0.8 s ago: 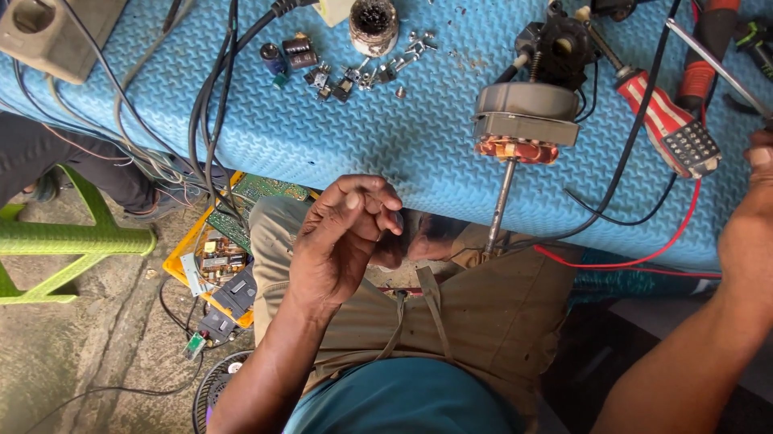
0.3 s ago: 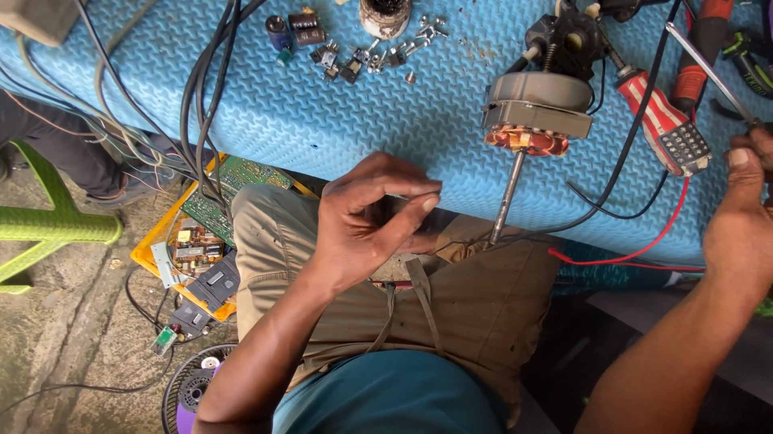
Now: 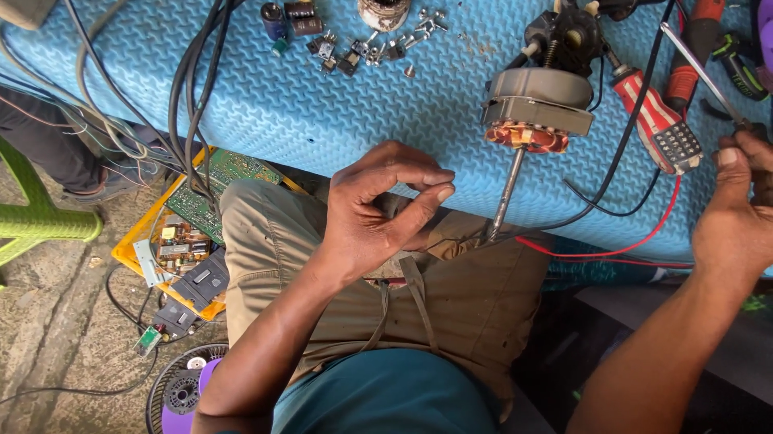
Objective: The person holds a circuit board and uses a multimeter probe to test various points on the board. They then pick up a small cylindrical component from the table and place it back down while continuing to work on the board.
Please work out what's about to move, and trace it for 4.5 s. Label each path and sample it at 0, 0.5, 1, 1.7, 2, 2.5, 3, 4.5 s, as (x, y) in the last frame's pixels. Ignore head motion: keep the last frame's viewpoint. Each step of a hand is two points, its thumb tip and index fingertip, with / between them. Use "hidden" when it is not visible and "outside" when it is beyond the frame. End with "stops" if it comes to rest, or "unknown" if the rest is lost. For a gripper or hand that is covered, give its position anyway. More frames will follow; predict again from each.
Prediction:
long screwdriver with black handle: (720, 95) (719, 96) (715, 98) (717, 98) (727, 101) (730, 104) (725, 100) (745, 111)
left hand: (445, 191)/(450, 181) (469, 159)/(468, 133) (503, 151)/(501, 82) (517, 150)/(526, 77) (528, 152)/(537, 78) (539, 152)/(552, 80) (521, 140)/(523, 58) (459, 48)/(448, 70)
right hand: (735, 153)/(741, 138) (741, 154)/(746, 141) (728, 153)/(734, 141) (723, 154)/(727, 143) (727, 153)/(729, 144) (729, 155)/(729, 146) (729, 158)/(718, 147) (746, 153)/outside

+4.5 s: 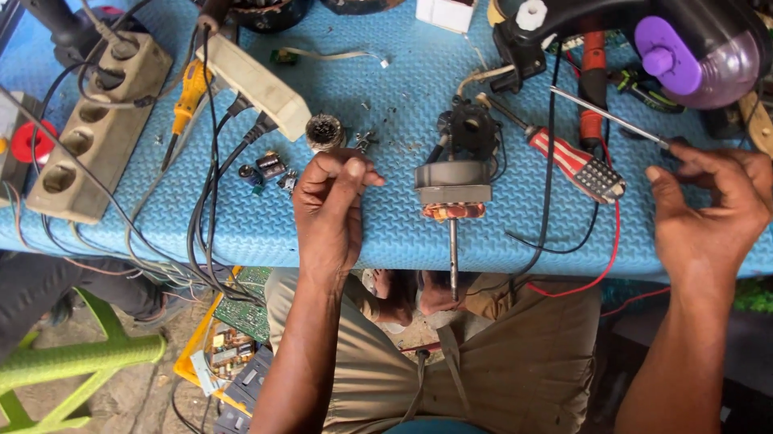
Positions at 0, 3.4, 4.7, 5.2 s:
left hand: (356, 167)/(353, 183) (364, 176)/(355, 155) (444, 229)/(435, 161) (440, 215)/(434, 161)

